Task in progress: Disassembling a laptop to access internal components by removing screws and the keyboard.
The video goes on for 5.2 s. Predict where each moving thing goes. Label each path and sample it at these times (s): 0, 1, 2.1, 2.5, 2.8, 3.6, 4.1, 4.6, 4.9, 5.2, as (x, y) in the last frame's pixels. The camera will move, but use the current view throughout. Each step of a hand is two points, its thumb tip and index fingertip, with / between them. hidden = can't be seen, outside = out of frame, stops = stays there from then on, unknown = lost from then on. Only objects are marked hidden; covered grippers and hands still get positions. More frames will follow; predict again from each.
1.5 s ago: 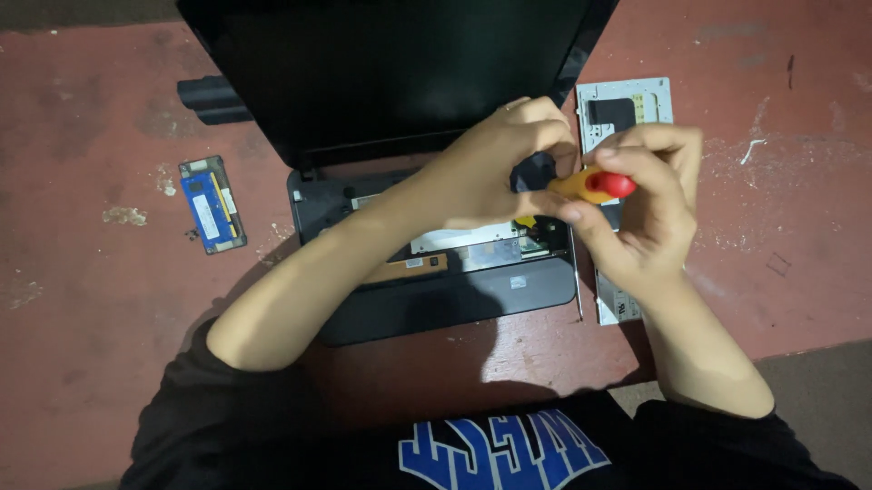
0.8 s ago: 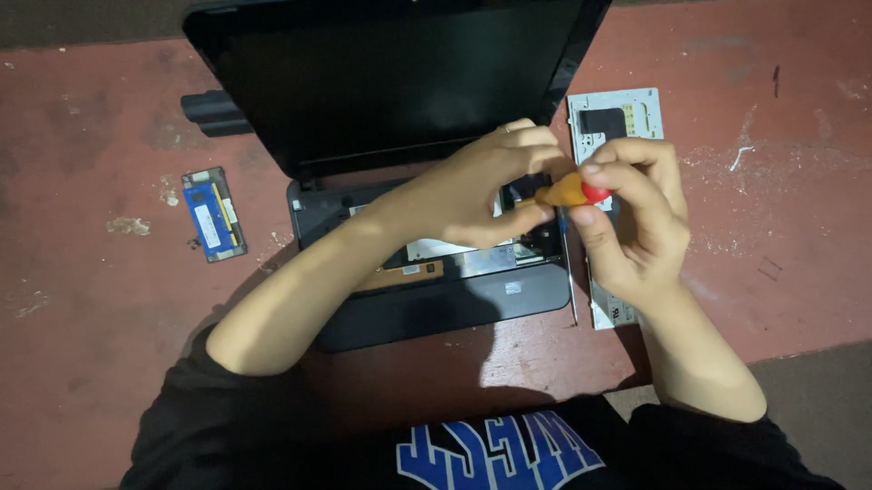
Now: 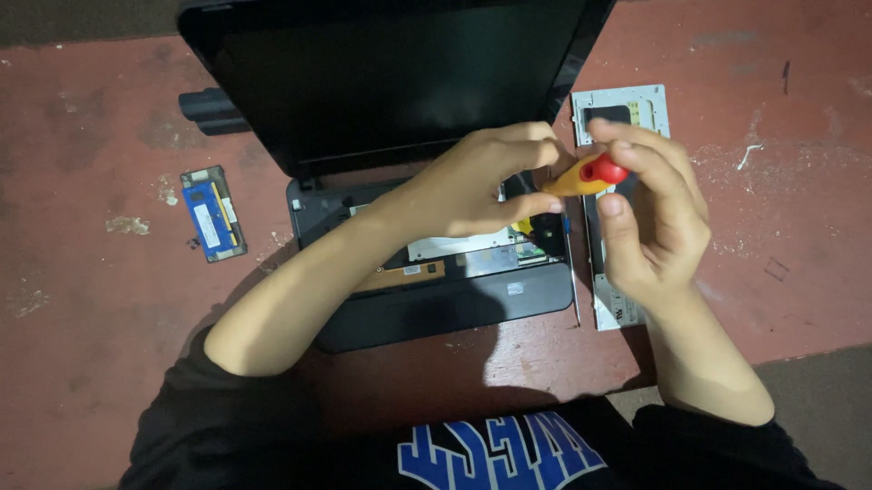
yellow screwdriver with red cap: (583, 177) (584, 157) (608, 226) (629, 218) (617, 224) (597, 222) (623, 213) (615, 218) (615, 210) (609, 214)
left hand: (564, 209)/(548, 188) (577, 201)/(605, 158) (585, 249)/(577, 240) (523, 206)/(555, 203) (524, 208)/(538, 208) (525, 192)/(544, 194) (514, 169)/(502, 167) (518, 167)/(499, 172) stops
right hand: (616, 195)/(618, 148) (596, 203)/(590, 187) (600, 257)/(645, 196) (628, 232)/(677, 204) (615, 236)/(659, 210) (590, 249)/(627, 233) (633, 243)/(653, 210) (619, 244)/(644, 217) (645, 233)/(648, 207) (621, 240)/(642, 213)

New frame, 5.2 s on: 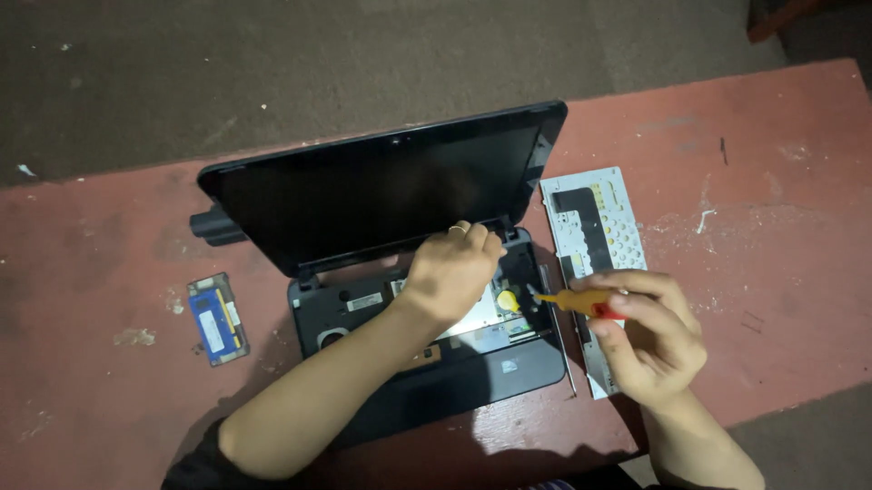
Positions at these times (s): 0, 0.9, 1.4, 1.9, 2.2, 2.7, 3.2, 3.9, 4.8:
yellow screwdriver with red cap: (583, 302) (601, 293) (599, 313) (602, 307) (604, 303) (606, 312) (596, 323) (609, 310) (605, 314)
left hand: (494, 251)/(482, 257) (498, 248)/(483, 256) (493, 275)/(480, 265) stops
right hand: (597, 325)/(611, 301) (606, 311)/(632, 289) (612, 334)/(626, 309) (613, 324)/(637, 309) (601, 335)/(636, 293) (615, 334)/(636, 307) (611, 360)/(626, 329) (629, 336)/(635, 304) (616, 335)/(628, 320)

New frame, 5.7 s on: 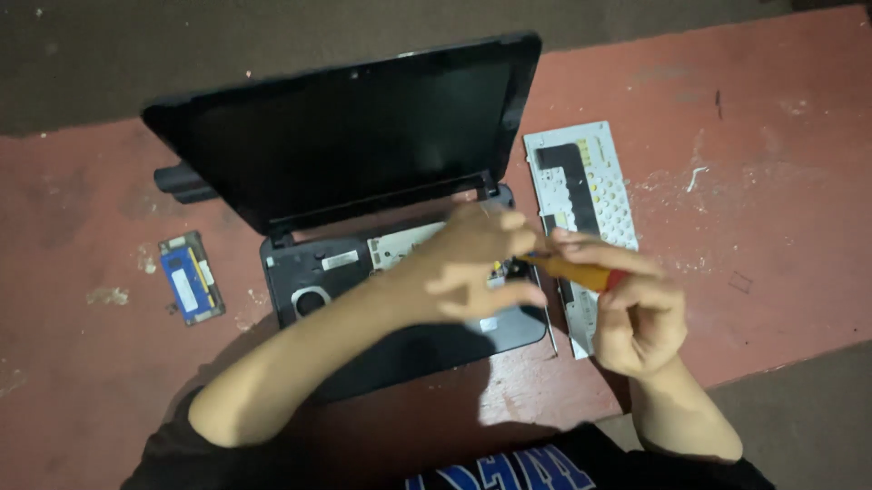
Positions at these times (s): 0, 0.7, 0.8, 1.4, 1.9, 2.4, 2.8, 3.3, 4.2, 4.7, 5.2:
yellow screwdriver with red cap: (578, 272) (546, 226) (544, 218) (521, 204) (543, 335) (412, 304) (484, 274) (567, 290) (528, 311) (526, 283) (522, 304)
left hand: (539, 294)/(547, 244) (547, 255)/(552, 231) (542, 250)/(550, 220) (521, 241)/(532, 201) (539, 340)/(556, 311) (436, 332)/(433, 303) (494, 316)/(497, 292) (477, 310)/(476, 296) (464, 322)/(465, 312) (467, 318)/(468, 308) (450, 318)/(456, 323)
right hand: (609, 306)/(605, 308) (581, 254)/(572, 232) (543, 258)/(542, 245) (515, 258)/(519, 249) (627, 260)/(615, 252) (596, 275)/(588, 262) (634, 302)/(638, 234) (558, 300)/(586, 262) (503, 327)/(539, 311) (509, 294)/(534, 275) (533, 328)/(542, 345)

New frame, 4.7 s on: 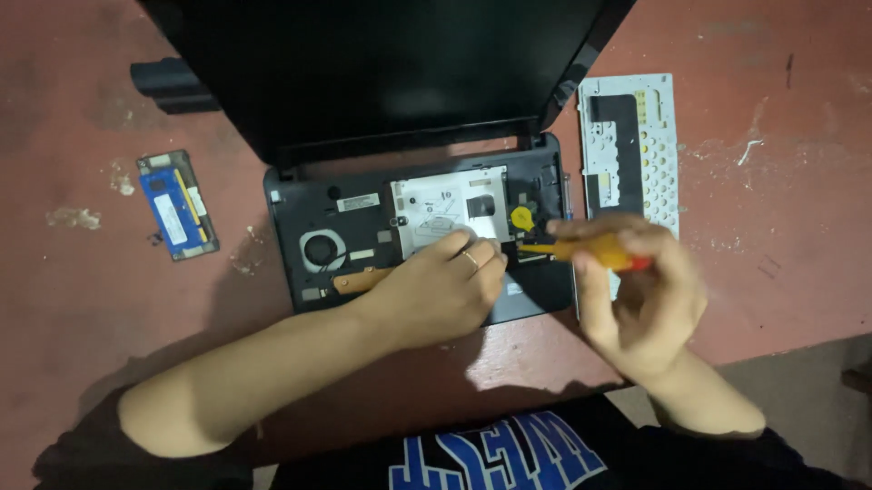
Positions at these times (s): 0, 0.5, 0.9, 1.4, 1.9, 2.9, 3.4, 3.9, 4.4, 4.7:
yellow screwdriver with red cap: (594, 252) (586, 274) (597, 246) (590, 267) (594, 259) (591, 265) (608, 255) (605, 254) (608, 242) (566, 307)
left hand: (496, 281)/(495, 269) (477, 279)/(484, 284) (564, 271)/(559, 264) (580, 291)/(569, 260) (569, 278)/(572, 241) (574, 295)/(574, 246) (566, 267)/(589, 250) (567, 274)/(574, 254) (571, 273)/(581, 248) (537, 351)/(553, 295)
right hand: (569, 262)/(607, 244) (596, 303)/(605, 323) (620, 271)/(605, 258) (619, 291)/(624, 273) (598, 291)/(627, 266) (607, 310)/(623, 280) (626, 274)/(654, 254) (626, 271)/(653, 238) (591, 236)/(585, 211) (532, 265)/(529, 232)

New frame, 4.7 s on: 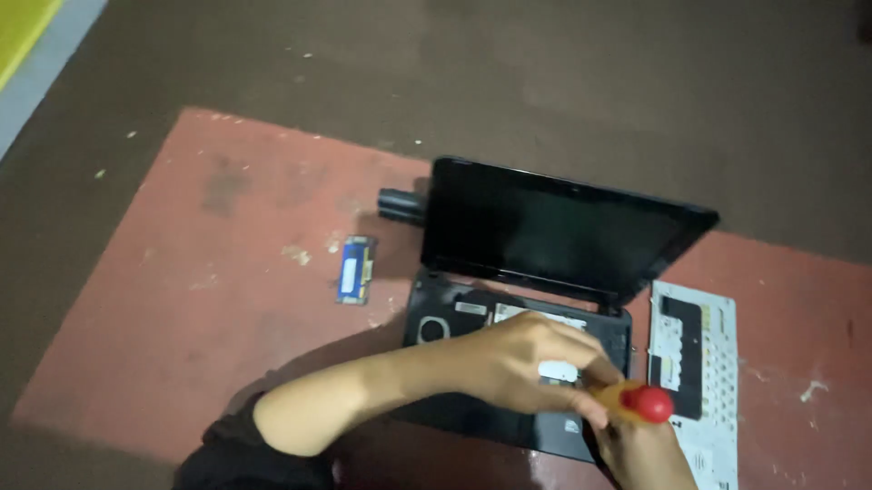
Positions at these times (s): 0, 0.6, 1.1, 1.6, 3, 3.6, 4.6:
yellow screwdriver with red cap: (624, 402) (563, 404) (556, 396) (554, 395) (539, 389) (531, 383) (509, 362)
left hand: (598, 421)/(615, 396) (553, 427)/(564, 398) (551, 421)/(552, 388) (553, 411)/(556, 385) (561, 400)/(554, 381) (558, 398)/(551, 378) (532, 375)/(529, 359)
right hand: (588, 411)/(592, 380) (582, 400)/(585, 378) (572, 397)/(588, 372) (575, 394)/(594, 383) (742, 458)/(748, 457) (703, 431)/(700, 432) (709, 429)/(724, 407)

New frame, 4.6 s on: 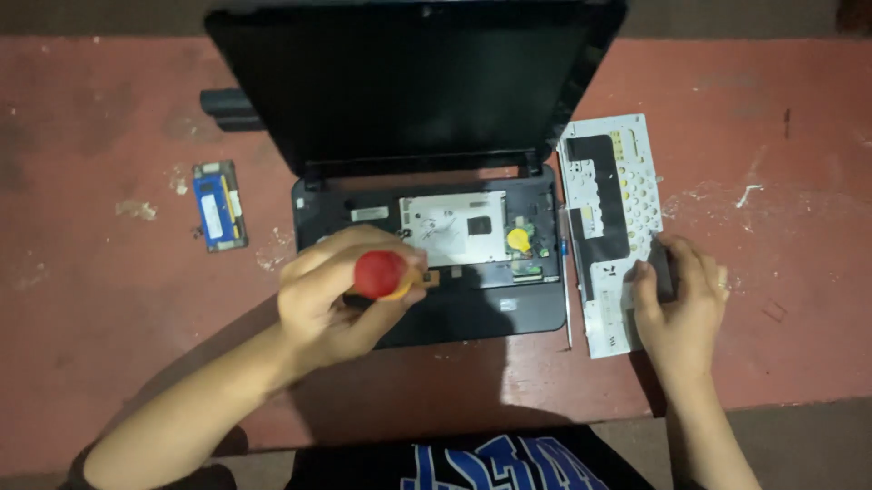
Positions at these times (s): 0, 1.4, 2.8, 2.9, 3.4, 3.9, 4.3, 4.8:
yellow screwdriver with red cap: (391, 278) (494, 269) (479, 292) (481, 292) (475, 278) (476, 275) (458, 287) (469, 280)
left hand: (423, 284)/(414, 266) (455, 340)/(433, 264) (454, 342)/(434, 273) (452, 342)/(434, 273) (443, 344)/(435, 274) (446, 339)/(438, 291) (449, 339)/(437, 291) (457, 350)/(437, 288)
right hand: (648, 266)/(661, 240) (454, 251)/(501, 258) (455, 291)/(473, 300) (455, 295)/(478, 314) (467, 301)/(485, 295) (494, 311)/(492, 283) (470, 316)/(471, 300) (473, 299)/(482, 273)

